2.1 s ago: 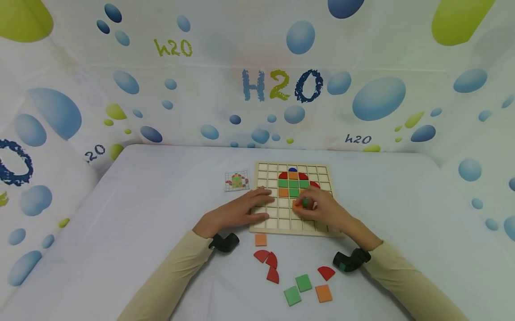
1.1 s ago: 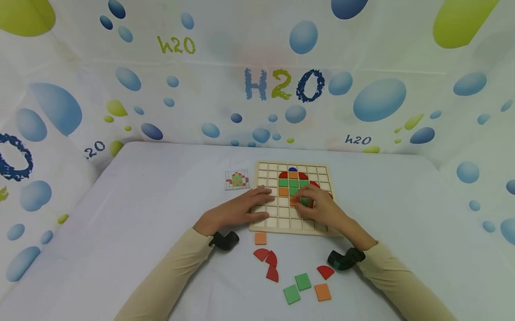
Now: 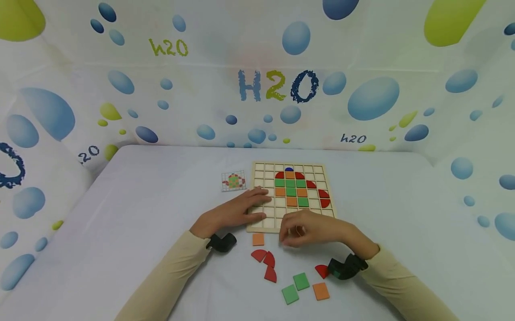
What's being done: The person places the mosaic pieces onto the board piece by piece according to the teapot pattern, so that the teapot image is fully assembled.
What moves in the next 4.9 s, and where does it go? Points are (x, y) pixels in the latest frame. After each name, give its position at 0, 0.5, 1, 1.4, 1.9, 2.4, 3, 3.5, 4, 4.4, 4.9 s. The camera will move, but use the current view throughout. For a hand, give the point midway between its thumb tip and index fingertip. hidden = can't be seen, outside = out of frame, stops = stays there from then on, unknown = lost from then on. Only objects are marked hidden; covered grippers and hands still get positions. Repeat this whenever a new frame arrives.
green square tile: (301, 282) (301, 282) (299, 282) (297, 276) (297, 266) (294, 255) (289, 233) (285, 215) (283, 201) stops
right hand: (278, 245) (285, 269) (289, 283) (287, 282) (288, 271) (286, 260) (281, 238) (276, 218) (274, 203) (274, 204) (280, 212)

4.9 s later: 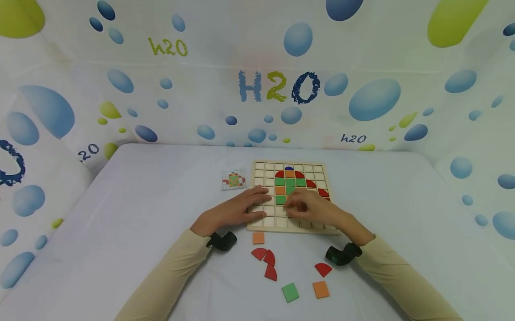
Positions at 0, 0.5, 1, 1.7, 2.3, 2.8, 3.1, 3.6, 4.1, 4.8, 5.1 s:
red quarter-circle tile: (323, 269) (323, 269) (323, 269) (318, 268) (318, 275) (318, 277) (318, 273) (318, 272) (317, 265) (313, 233) (315, 215)
right hand: (279, 214) (293, 241) (309, 260) (314, 269) (312, 270) (311, 277) (311, 276) (308, 276) (307, 268) (304, 235) (306, 218)

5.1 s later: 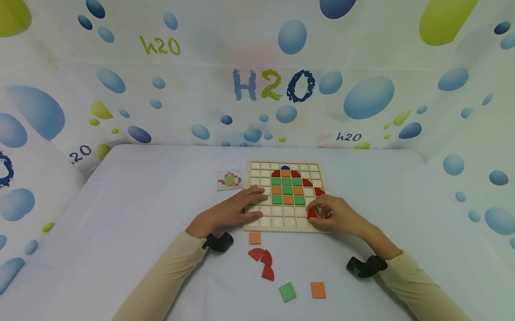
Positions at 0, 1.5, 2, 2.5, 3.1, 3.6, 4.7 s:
right hand: (303, 217) (305, 215) (304, 214) (297, 226) (288, 250) (281, 274) (280, 287)

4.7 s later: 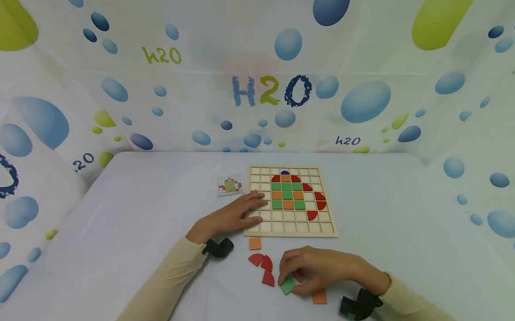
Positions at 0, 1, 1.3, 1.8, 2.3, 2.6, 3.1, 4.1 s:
green square tile: (287, 285) (286, 253) (285, 240) (290, 221) (289, 216) stops
right hand: (280, 290) (279, 257) (279, 242) (284, 225) (284, 221) (284, 220) (285, 220) (298, 274)

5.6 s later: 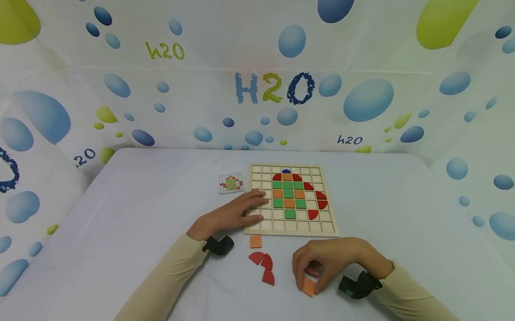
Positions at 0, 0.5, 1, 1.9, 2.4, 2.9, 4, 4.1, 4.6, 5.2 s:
orange square tile: (309, 287) (301, 264) (299, 242) (302, 216) (300, 216) hidden (302, 213) stops
right hand: (300, 292) (293, 269) (293, 247) (297, 221) (294, 221) (283, 224) (251, 246) (250, 248) (251, 252) (253, 248)

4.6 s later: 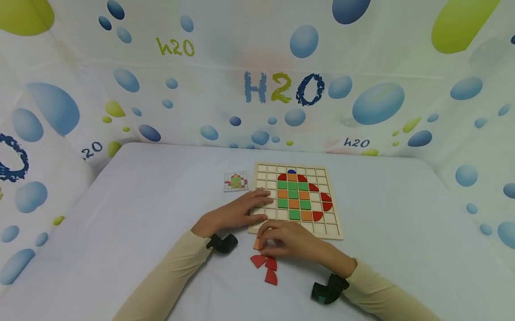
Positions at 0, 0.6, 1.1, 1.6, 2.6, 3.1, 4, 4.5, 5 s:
orange square tile: (257, 244) (262, 243) (267, 236) (275, 225) (282, 215) stops
right hand: (255, 253) (256, 249) (262, 241) (270, 229) (275, 219) (274, 220) (265, 254) (265, 271) (264, 271)

